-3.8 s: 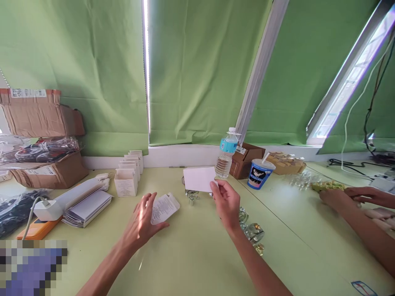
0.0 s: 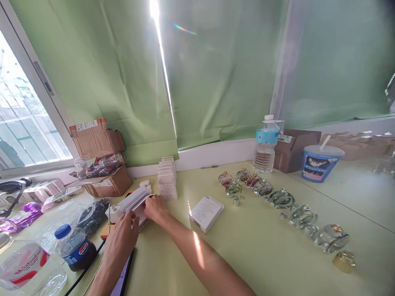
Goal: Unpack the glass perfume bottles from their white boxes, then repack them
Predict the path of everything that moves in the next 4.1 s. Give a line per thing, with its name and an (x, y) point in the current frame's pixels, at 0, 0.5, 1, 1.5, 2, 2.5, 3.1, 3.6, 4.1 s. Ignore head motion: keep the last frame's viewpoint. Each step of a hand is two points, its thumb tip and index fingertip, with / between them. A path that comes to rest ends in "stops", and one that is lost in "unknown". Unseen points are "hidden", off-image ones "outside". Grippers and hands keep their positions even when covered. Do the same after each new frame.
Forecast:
white perfume box: (206, 213) (206, 213) (210, 208) (167, 192) (168, 193) (169, 192) (218, 206) stops
left hand: (137, 216)/(137, 217) (163, 213)/(162, 214) (209, 219)/(198, 199) (180, 196)/(161, 193) (183, 198)/(159, 194) (180, 198)/(163, 191) (222, 214)/(214, 209) (216, 220)/(213, 211) (175, 206)/(174, 204)
right hand: (145, 206)/(145, 208) (174, 217)/(178, 225) (224, 215)/(228, 227) (224, 222)/(230, 236) (222, 231)/(228, 242) (221, 235)/(225, 245) (226, 210)/(227, 211) (230, 215)/(226, 209) (230, 216)/(238, 226)

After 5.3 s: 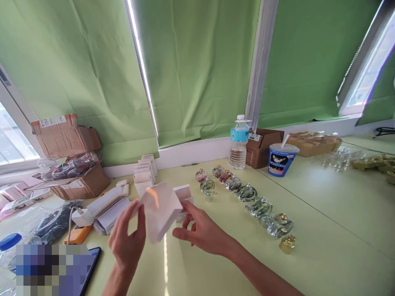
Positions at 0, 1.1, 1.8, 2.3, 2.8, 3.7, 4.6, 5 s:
white perfume box: (185, 200) (192, 220) (190, 219) (191, 220) (191, 221) (174, 196) stops
white folded cardboard insert: (160, 210) (192, 195) (193, 197) (192, 198) (190, 198) hidden hidden hidden
green glass perfume bottle: (207, 187) (207, 187) (207, 187) (207, 187) (207, 187) (207, 187) (196, 198) (191, 213)
left hand: (140, 211)/(134, 201) (184, 216)/(183, 202) (181, 215)/(179, 209) (182, 216)/(182, 211) (184, 218)/(181, 207) (175, 202)/(163, 185) (175, 203)/(163, 188) (192, 219)/(186, 204)
right hand: (177, 234)/(174, 203) (198, 195)/(195, 189) (201, 193)/(202, 176) (201, 195)/(200, 179) (194, 194)/(194, 182) (218, 186)/(215, 181) (195, 199)/(196, 191) (198, 201)/(193, 197)

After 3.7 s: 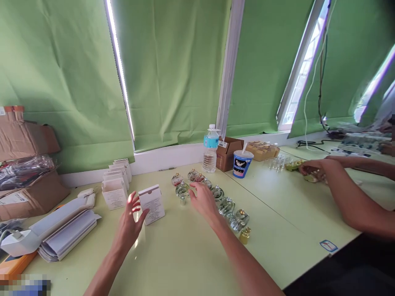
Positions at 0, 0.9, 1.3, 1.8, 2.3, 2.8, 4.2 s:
green glass perfume bottle: (182, 190) (171, 202) (165, 219) (164, 219) stops
small perfume bottle cap: (184, 200) (184, 200) (184, 200) (184, 200) (165, 205) (163, 211) (173, 199)
left hand: (149, 209)/(136, 192) (148, 209)/(136, 195) (165, 225)/(161, 210) (165, 227)/(163, 216) (164, 228)/(163, 216) stops
right hand: (192, 190)/(189, 185) (170, 203)/(171, 195) (172, 206)/(168, 202) (191, 198)/(188, 197) (168, 205)/(161, 202) (165, 209)/(157, 210) (171, 203)/(170, 196)

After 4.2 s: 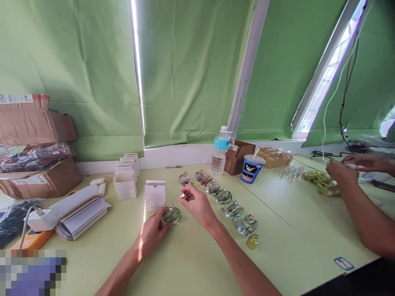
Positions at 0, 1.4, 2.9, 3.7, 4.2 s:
white perfume box: (156, 197) (158, 197) (171, 207) (170, 208) (171, 212)
left hand: (170, 225)/(171, 212) (154, 197)/(153, 188) (168, 214)/(170, 201) (164, 210)/(167, 206) (162, 207)/(167, 200)

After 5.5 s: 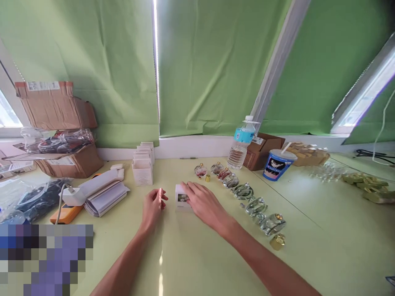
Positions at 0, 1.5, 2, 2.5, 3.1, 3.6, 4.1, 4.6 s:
white perfume box: (183, 196) (171, 161) stops
white perfume box: (143, 174) (143, 172) (172, 185) (173, 191) stops
white folded cardboard insert: (107, 197) (107, 197) (107, 197) (107, 197) (107, 197) (107, 200) (107, 192) (155, 186)
left hand: (165, 190)/(167, 196) (149, 181)/(145, 170) (177, 189)/(178, 190) (159, 189)/(158, 185) (132, 198)/(133, 198) (132, 197)/(133, 196) (128, 187)/(129, 182) (131, 172)/(137, 161)
right hand: (191, 198)/(180, 185) (174, 207)/(170, 207) (183, 201)/(183, 184) (183, 201)/(185, 182) (190, 191)/(187, 186) (192, 192)/(189, 188) (193, 190)/(190, 187) (191, 206)/(184, 187)

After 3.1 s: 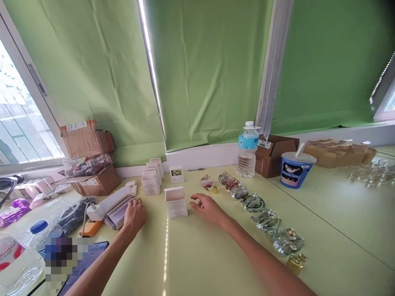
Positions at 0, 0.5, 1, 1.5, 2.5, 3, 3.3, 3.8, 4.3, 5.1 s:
white perfume box: (177, 204) (177, 204) (177, 204) (177, 204) (177, 204) (177, 204) (177, 204) (184, 190) (176, 198) (192, 229)
white folded cardboard insert: (120, 213) (120, 213) (119, 207) (147, 201) (179, 209) (188, 208) (194, 205) (205, 194) (200, 199) (197, 189)
left hand: (141, 212)/(143, 212) (141, 210)/(143, 210) (136, 201)/(138, 197) (127, 191)/(133, 181) (182, 229)/(184, 235) (176, 214)/(175, 207) (177, 204)/(176, 204) (188, 195)/(177, 183) (181, 206)/(167, 191) (192, 230)/(192, 208)
right hand: (192, 203)/(190, 199) (194, 205)/(192, 201) (195, 203)/(193, 199) (182, 219)/(180, 201) (175, 226)/(182, 218) (193, 215)/(192, 206) (199, 208)/(200, 206) (208, 196)/(208, 194) (204, 202)/(203, 199) (203, 194)/(201, 191)

